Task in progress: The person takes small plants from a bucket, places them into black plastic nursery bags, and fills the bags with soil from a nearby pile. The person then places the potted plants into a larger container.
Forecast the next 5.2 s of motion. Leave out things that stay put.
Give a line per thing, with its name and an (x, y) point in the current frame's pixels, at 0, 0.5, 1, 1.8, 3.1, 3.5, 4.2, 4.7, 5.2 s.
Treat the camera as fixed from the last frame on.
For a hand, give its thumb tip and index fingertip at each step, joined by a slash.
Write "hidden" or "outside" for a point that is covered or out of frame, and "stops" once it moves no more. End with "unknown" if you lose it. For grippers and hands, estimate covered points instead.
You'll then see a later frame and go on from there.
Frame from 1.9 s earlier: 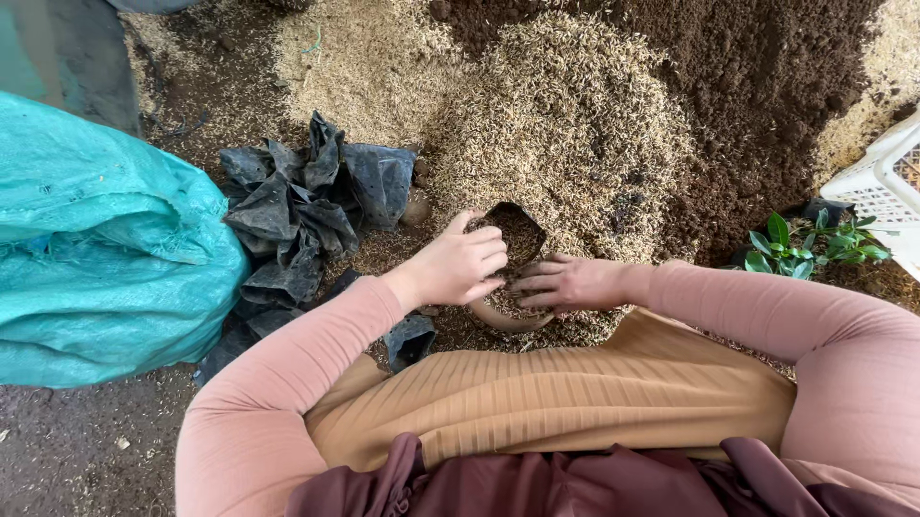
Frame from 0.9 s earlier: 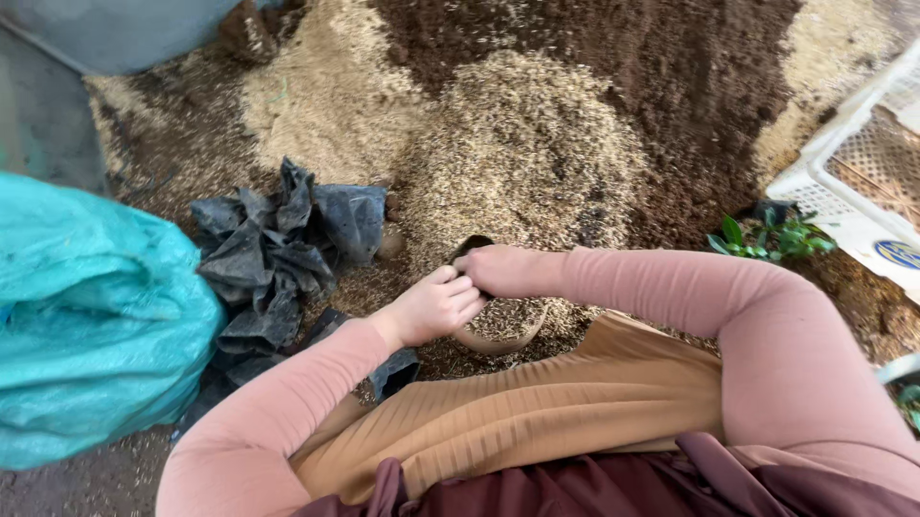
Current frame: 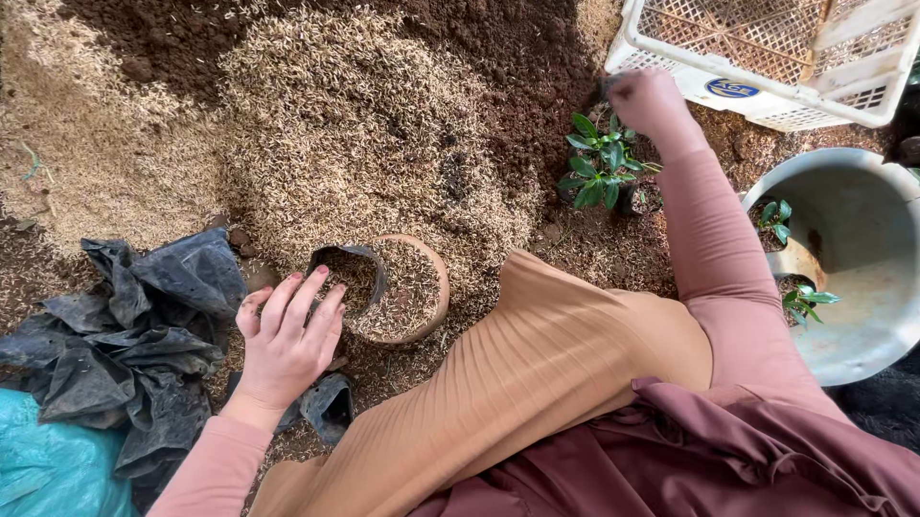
green seedling with root ball: hidden (656, 106) (645, 111) (408, 107) (217, 204) (230, 230) (230, 245) (231, 255) (225, 264)
small black plastic seedling bag: hidden hidden hidden (412, 174) (286, 188) (287, 197) (282, 196) (276, 208) (264, 219)
left hand: (333, 308)/(338, 286) (344, 315)/(355, 293) (375, 316)/(384, 302) (391, 280)/(335, 233) (236, 175)/(268, 166) (229, 181)/(265, 169) (220, 184)/(260, 177) (215, 194)/(251, 183) (226, 208)/(251, 181)
right hand: (612, 95)/(606, 95) (675, 121)/(692, 123) (633, 141)/(650, 139) (450, 149)/(446, 137) (300, 231)/(276, 176) (296, 238)/(266, 175) (292, 228)/(263, 174) (289, 227)/(275, 185) (283, 233)/(257, 206)

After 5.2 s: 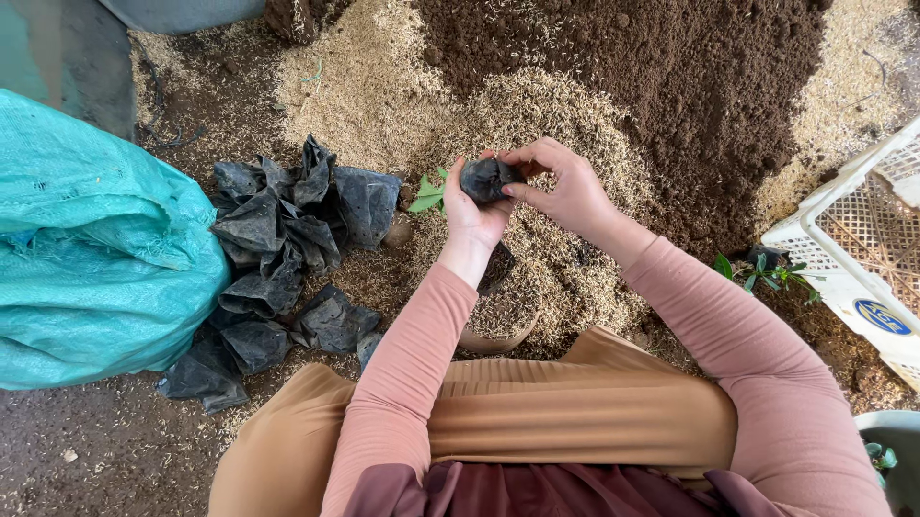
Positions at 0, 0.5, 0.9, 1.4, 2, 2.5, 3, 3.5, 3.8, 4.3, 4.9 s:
green seedling with root ball: (438, 194) (447, 197) (448, 197) (450, 198) (458, 204) (454, 204) (454, 200) (474, 205) (478, 207) (474, 202) (456, 198)
small black plastic seedling bag: (487, 180) (486, 182) (492, 180) (494, 184) (501, 195) (495, 185) (498, 176) (510, 166) (520, 156) (595, 201) (580, 227)
left hand: (457, 161)/(487, 154) (467, 168)/(492, 151) (473, 168)/(497, 153) (475, 173)/(501, 161) (481, 182)/(509, 175) (478, 174)/(505, 162) (478, 176)/(503, 158) (487, 181)/(513, 165) (487, 184)/(516, 166) (477, 189)/(499, 177) (467, 199)/(476, 205)
right hand: (509, 192)/(507, 164) (508, 171)/(506, 167) (513, 164)/(515, 161) (518, 201)/(490, 171) (529, 199)/(508, 187) (517, 179)/(523, 173) (523, 154)/(518, 153) (529, 145)/(530, 142) (541, 130)/(543, 129) (601, 203)/(599, 199) (486, 245)/(482, 209)

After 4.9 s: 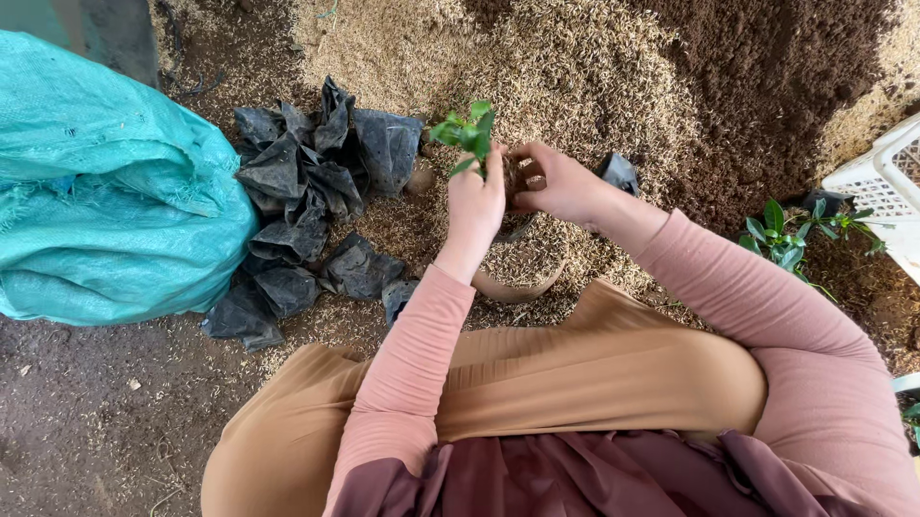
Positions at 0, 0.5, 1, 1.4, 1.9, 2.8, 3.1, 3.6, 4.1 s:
green seedling with root ball: (480, 149) (533, 193) (528, 196) (525, 202) (524, 201) (511, 202) (510, 197) (513, 198) (508, 208)
left hand: (492, 150)/(502, 157) (521, 202)/(512, 169) (525, 208)/(514, 168) (497, 216)/(503, 190) (486, 212)/(499, 202) (493, 203)/(496, 214) (489, 205)/(492, 209) (488, 207)/(493, 207) (492, 230)/(491, 219)
right hand: (513, 201)/(509, 161) (536, 214)/(522, 200) (536, 219)/(525, 179) (531, 212)/(527, 195) (524, 226)/(541, 204) (528, 209)/(531, 206) (535, 220)/(546, 205) (545, 210)/(548, 204) (549, 208)/(554, 207)

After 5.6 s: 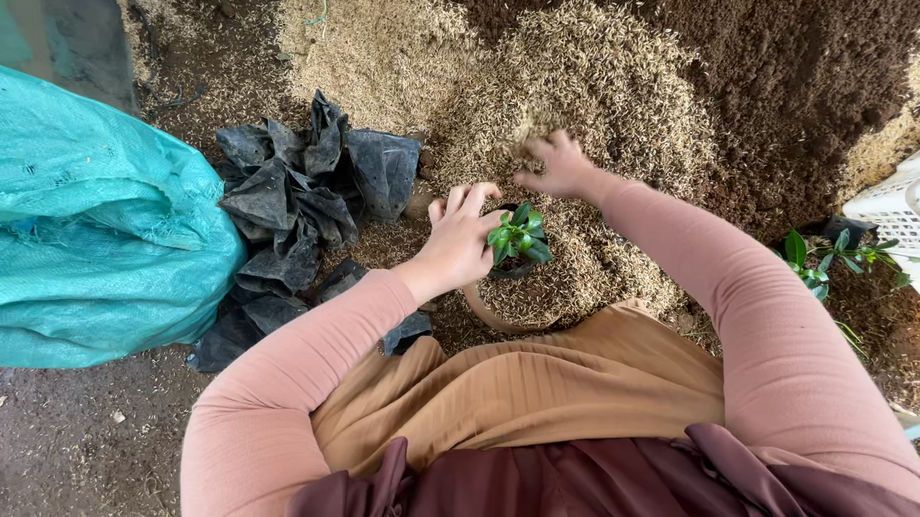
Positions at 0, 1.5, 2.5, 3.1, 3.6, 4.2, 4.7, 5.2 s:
green seedling with root ball: (517, 234) (520, 247) (518, 243) (517, 251) (504, 233) (504, 227) stops
larger black plastic nursery bag: (512, 254) (524, 253) (516, 253) (512, 258) (506, 255) (505, 252) (507, 249) (493, 257)
left hand: (491, 249)/(512, 225) (509, 256)/(510, 235) (505, 254)/(511, 237) (502, 257)/(514, 238) (494, 246)/(498, 238) (498, 242)/(498, 230) stops
right hand: (522, 181)/(530, 145) (523, 219)/(497, 218) (527, 216)/(524, 196) (506, 216)/(474, 207) (540, 247)/(527, 232) (537, 231)/(526, 224) (527, 220)/(506, 209) (531, 263)/(493, 267)

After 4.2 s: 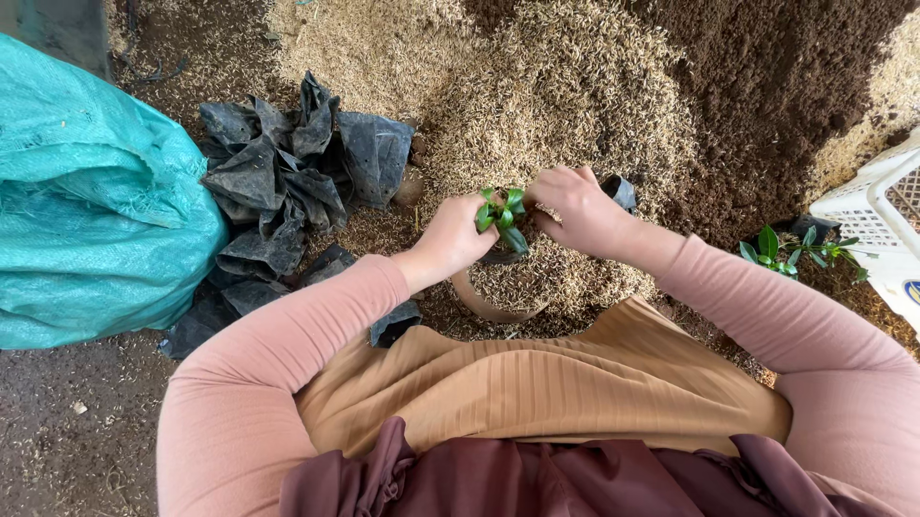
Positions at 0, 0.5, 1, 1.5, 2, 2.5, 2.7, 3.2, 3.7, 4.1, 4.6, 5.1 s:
green seedling with root ball: (503, 215) (506, 213) (502, 209) (515, 223) (512, 218) (515, 234) (511, 229) (497, 208) (505, 217) (510, 223) (526, 232) (520, 213)
left hand: (496, 230)/(496, 218) (495, 230)/(496, 219) (495, 225)/(492, 217) (486, 237)/(494, 197) (512, 245)/(510, 210) (501, 241)/(513, 223) (502, 237)/(512, 221) (496, 223)/(496, 214) (498, 228)/(503, 210) (484, 243)/(495, 198) (493, 238)/(505, 226) (487, 249)/(492, 220)
right hand: (536, 221)/(525, 213) (526, 210)/(505, 197) (530, 252)/(491, 255) (545, 197)/(547, 178) (536, 195)/(527, 186) (509, 193)/(477, 188) (517, 203)/(489, 198) (516, 262)/(504, 248) (527, 215)/(504, 198) (538, 235)/(532, 214) (539, 240)/(543, 229) (565, 202)/(555, 189)

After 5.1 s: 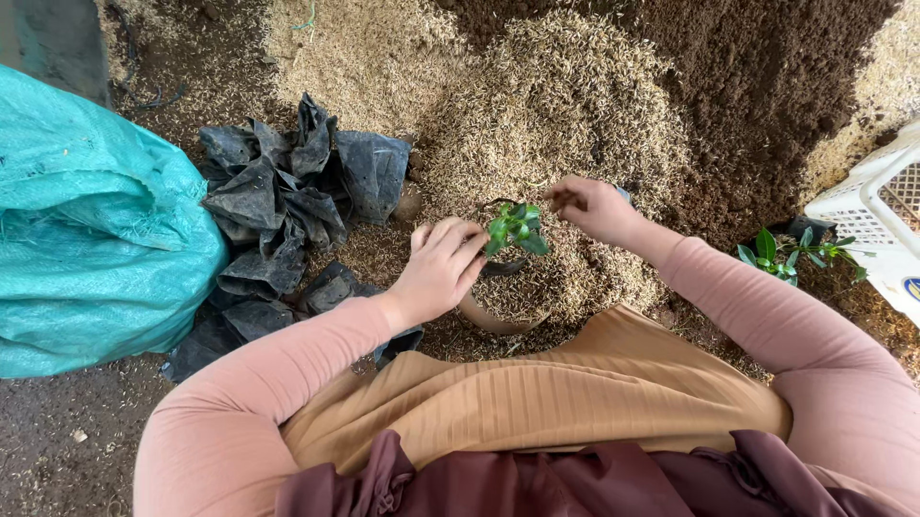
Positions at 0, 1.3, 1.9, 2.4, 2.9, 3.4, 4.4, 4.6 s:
left hand: (483, 265)/(488, 237) (500, 251)/(503, 229) (493, 247)/(494, 230) (484, 265)/(482, 212) (478, 289)/(491, 247) (492, 284)/(496, 264) (485, 227)/(488, 214) (470, 263)/(472, 239)
right hand: (560, 216)/(549, 203) (519, 205)/(499, 195) (525, 242)/(512, 228) (525, 242)/(521, 225) (531, 257)/(517, 248) (537, 267)/(510, 257) (533, 235)/(522, 225) (534, 259)/(529, 243)

